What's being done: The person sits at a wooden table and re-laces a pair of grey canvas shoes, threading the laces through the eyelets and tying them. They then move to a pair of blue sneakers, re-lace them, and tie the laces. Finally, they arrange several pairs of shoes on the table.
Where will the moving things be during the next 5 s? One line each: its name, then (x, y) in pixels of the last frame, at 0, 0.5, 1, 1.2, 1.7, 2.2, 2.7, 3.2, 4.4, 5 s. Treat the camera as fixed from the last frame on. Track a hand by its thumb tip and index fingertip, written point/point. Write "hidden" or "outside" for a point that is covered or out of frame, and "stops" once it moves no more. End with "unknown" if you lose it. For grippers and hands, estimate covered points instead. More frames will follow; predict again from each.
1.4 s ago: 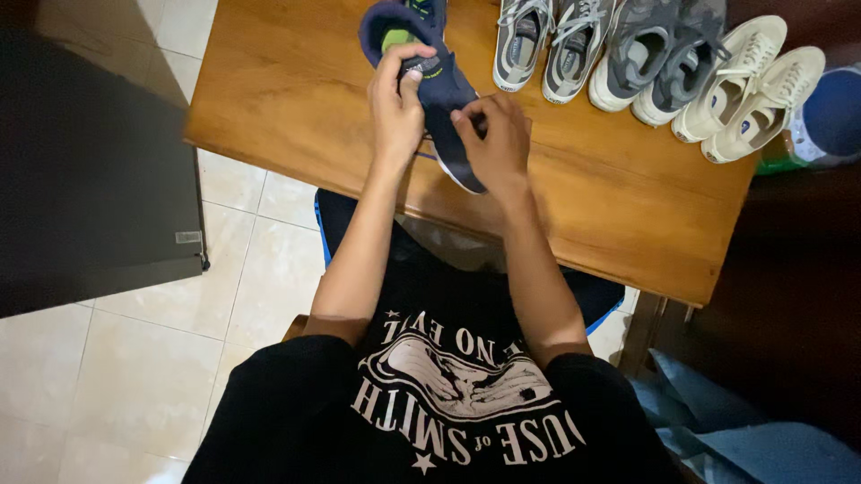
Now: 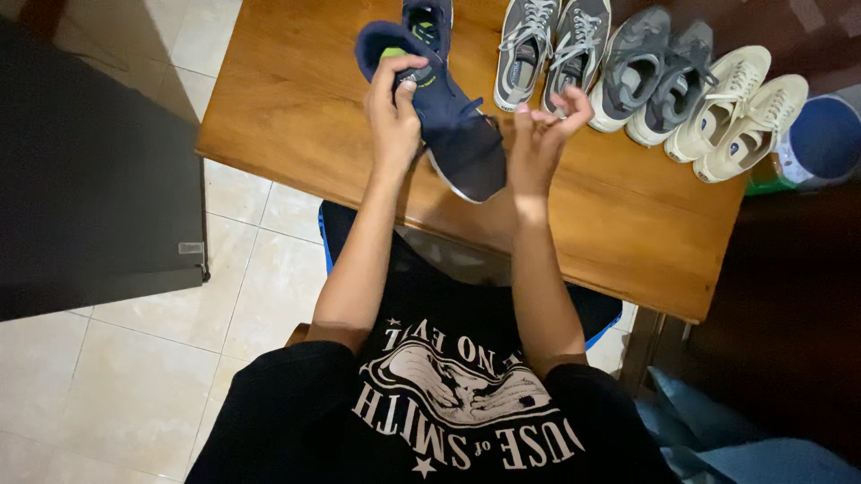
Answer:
navy blue sneaker: (439, 113) (434, 118) (435, 117) (435, 118) (433, 116) (430, 116) (433, 102) (438, 96) (449, 107) (461, 119)
navy shoelace: (474, 113) (455, 123) (456, 129) (488, 119) (497, 145) (467, 131) (467, 145) (472, 133) (480, 107) (490, 161)
left hand: (408, 82)/(418, 66) (418, 86)/(431, 72) (415, 87)/(428, 73) (408, 87)/(420, 72) (403, 83)/(416, 65) (398, 80)/(403, 57) (388, 77)/(385, 48) (396, 81)/(393, 50) (421, 93)/(421, 62) (441, 105)/(445, 73)
right hand: (525, 103)/(553, 86) (466, 131)/(468, 128) (470, 127)/(473, 123) (530, 96)/(536, 90) (549, 101)/(558, 93) (468, 137)/(478, 127) (446, 181)/(446, 178) (465, 166)/(465, 161) (484, 124)/(497, 111) (501, 132)/(507, 122)

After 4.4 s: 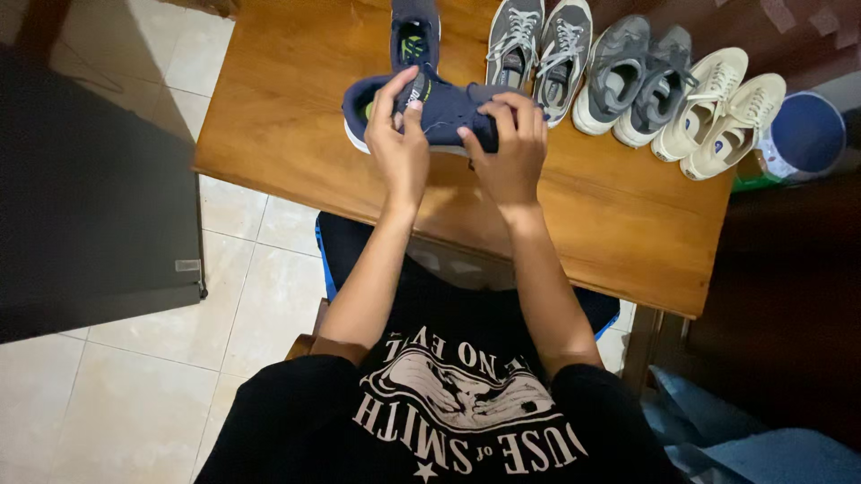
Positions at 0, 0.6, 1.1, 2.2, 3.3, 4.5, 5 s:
navy blue sneaker: (441, 116) (453, 126) (454, 139) (455, 137) (446, 138) (446, 123) (447, 137)
navy shoelace: (471, 114) (484, 167) (483, 174) (529, 141) (525, 169) (468, 183) (494, 155)
left hand: (414, 103)/(412, 73) (434, 114)/(436, 83) (435, 125)/(439, 96) (423, 120)/(422, 91) (414, 119)/(418, 92) (424, 116)/(432, 106) (418, 114)/(427, 104)
right hand: (475, 130)/(488, 118) (493, 138)/(498, 129) (496, 150)/(506, 142) (605, 124)/(603, 130) (562, 122)/(568, 116) (484, 140)/(491, 132) (540, 128)/(535, 128)

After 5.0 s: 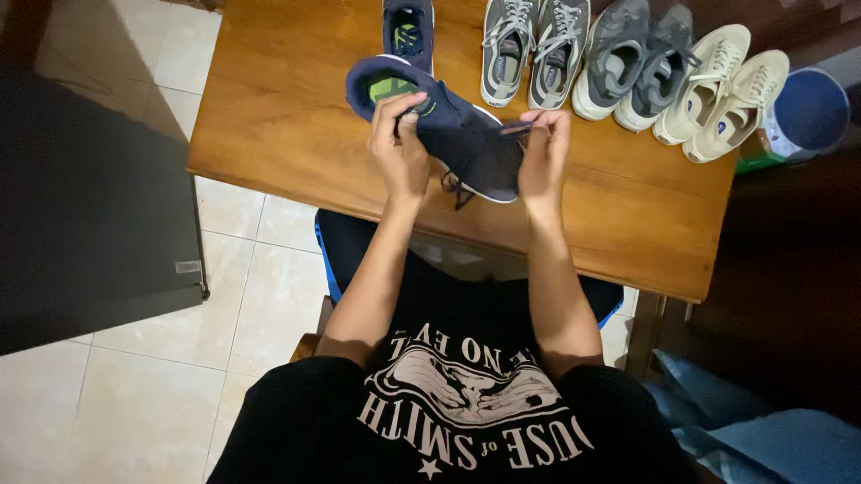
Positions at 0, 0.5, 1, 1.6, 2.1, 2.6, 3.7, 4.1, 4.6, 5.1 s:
navy blue sneaker: (441, 129) (442, 133) (447, 136) (446, 147) (448, 144) (446, 142) (444, 153) (439, 145) (438, 151) (441, 158)
navy shoelace: (491, 145) (472, 162) (483, 152) (488, 157) (487, 160) (482, 160) (484, 159) (510, 150) (501, 158) (483, 156)
left hand: (410, 107)/(419, 96) (417, 107)/(425, 98) (425, 111)/(435, 102) (428, 115)/(438, 105) (424, 117)/(437, 105) (416, 118)/(426, 102) (420, 124)/(434, 106) (415, 119)/(426, 106) (414, 123)/(424, 109) (414, 128)/(427, 115)
right hand: (538, 115)/(533, 116) (505, 123)/(507, 119) (522, 124)/(523, 114) (541, 131)/(554, 116) (523, 144)/(531, 128) (524, 135)/(529, 123) (506, 142)/(510, 133) (541, 136)/(546, 126) (526, 135)/(533, 127) (480, 172)/(488, 164)

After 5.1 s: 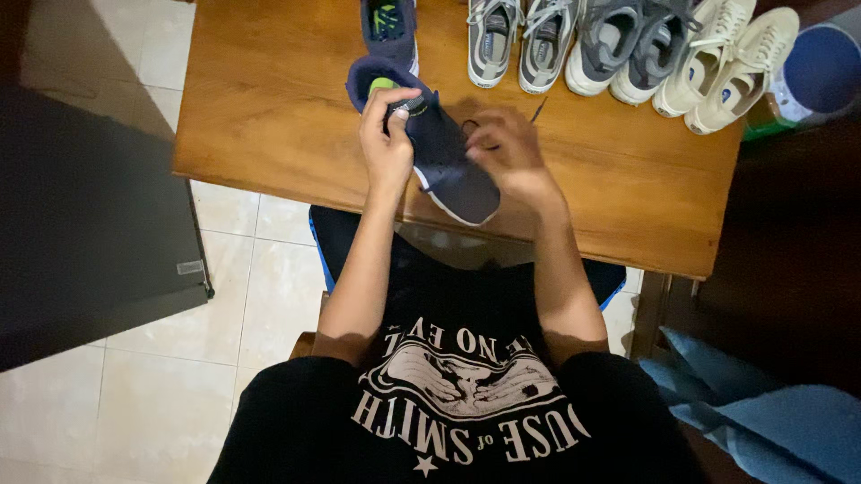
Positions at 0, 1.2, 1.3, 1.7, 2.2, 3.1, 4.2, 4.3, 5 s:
navy blue sneaker: (430, 141) (419, 135) (411, 139) (384, 136) (426, 150) (419, 178) (448, 159) stops
navy shoelace: (478, 134) (522, 129) (533, 153) (495, 171) (490, 135) (415, 135) hidden hidden hidden
left hand: (402, 112)/(413, 96) (385, 124)/(384, 98) (379, 132)/(376, 107) (356, 138)/(348, 126) (411, 155)/(404, 138) (355, 129)/(402, 102) (405, 184)/(396, 150) (403, 190)/(396, 152) (401, 199)/(397, 151)
right hand: (475, 152)/(483, 143) (507, 154)/(509, 132) (483, 164)/(496, 137) (484, 177)/(484, 163) (492, 134)/(490, 125) (429, 134)/(422, 119) (460, 161)/(460, 147) (461, 156)/(462, 149) (431, 167)/(424, 149)

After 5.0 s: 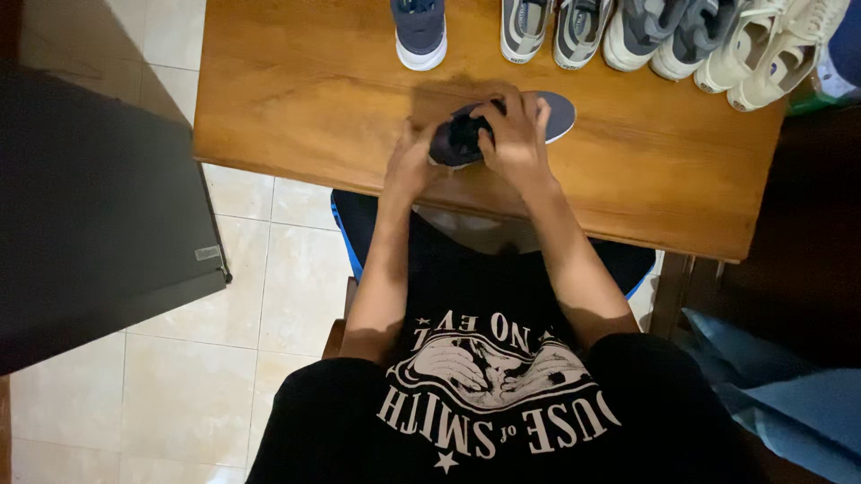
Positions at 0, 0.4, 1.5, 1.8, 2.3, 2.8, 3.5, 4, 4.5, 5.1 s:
navy blue sneaker: (498, 128) (491, 137) (446, 55) (439, 30) (439, 51) (444, 101) (449, 155) (418, 166) (472, 165) (487, 158)
navy blue sneaker: (420, 32) (420, 32) (420, 32) outside (509, 11) (482, 72) (494, 119) (444, 114) stops
left hand: (445, 172)/(446, 120) (462, 172)/(455, 137) (466, 58)/(440, 60) (464, 52)/(440, 51) (461, 69)/(438, 62) (495, 142)/(480, 129) (521, 210)/(515, 183) (434, 211)/(430, 191) (458, 157)/(462, 133) (435, 147)/(426, 132)
right hand: (481, 138)/(477, 118) (489, 162)/(482, 128) (490, 58)/(495, 1) (479, 57)/(491, 25) (515, 69)/(540, 51) (508, 140)/(519, 119) (534, 177)/(536, 155) (477, 190)/(467, 175) (493, 185)/(498, 153) (495, 155)/(500, 137)

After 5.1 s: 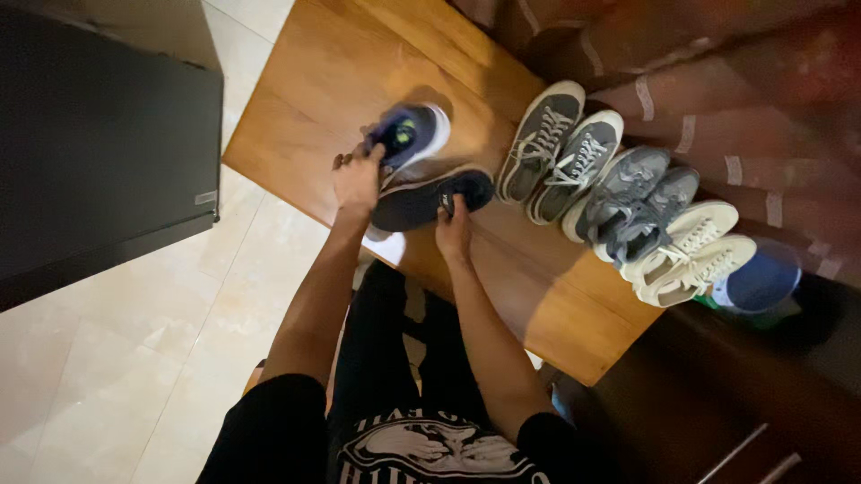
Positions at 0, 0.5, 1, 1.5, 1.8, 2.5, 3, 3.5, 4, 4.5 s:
navy blue sneaker: (430, 199) (391, 121) (373, 85) (469, 177) stops
navy blue sneaker: (404, 140) (349, 74) (331, 52) (448, 193) stops
grey canvas shoe with white laces: (541, 141) (541, 141) (541, 141) (541, 141) (541, 141) (545, 182) (535, 206) (516, 183) (477, 176) (467, 164)
grey canvas shoe with white laces: (576, 167) (576, 167) (576, 167) (576, 167) (576, 167) (576, 167) (600, 212) (548, 181) (564, 177) (562, 180)
left hand: (384, 168)/(382, 150) (354, 101)/(349, 87) (366, 108)/(366, 72) (413, 181)/(419, 150) (477, 238)/(495, 216) (514, 235)/(525, 217) (499, 271)/(502, 249) (490, 211)/(527, 194) (482, 188)/(484, 173) (474, 164)/(471, 157)
right hand: (439, 201)/(451, 185) (409, 149)/(410, 134) (396, 129)/(398, 104) (424, 159)/(428, 120) (497, 236)/(504, 217) (545, 273)/(566, 255) (561, 251)/(571, 252) (543, 232)/(544, 231) (533, 212)/(547, 191) (523, 208)/(546, 190)

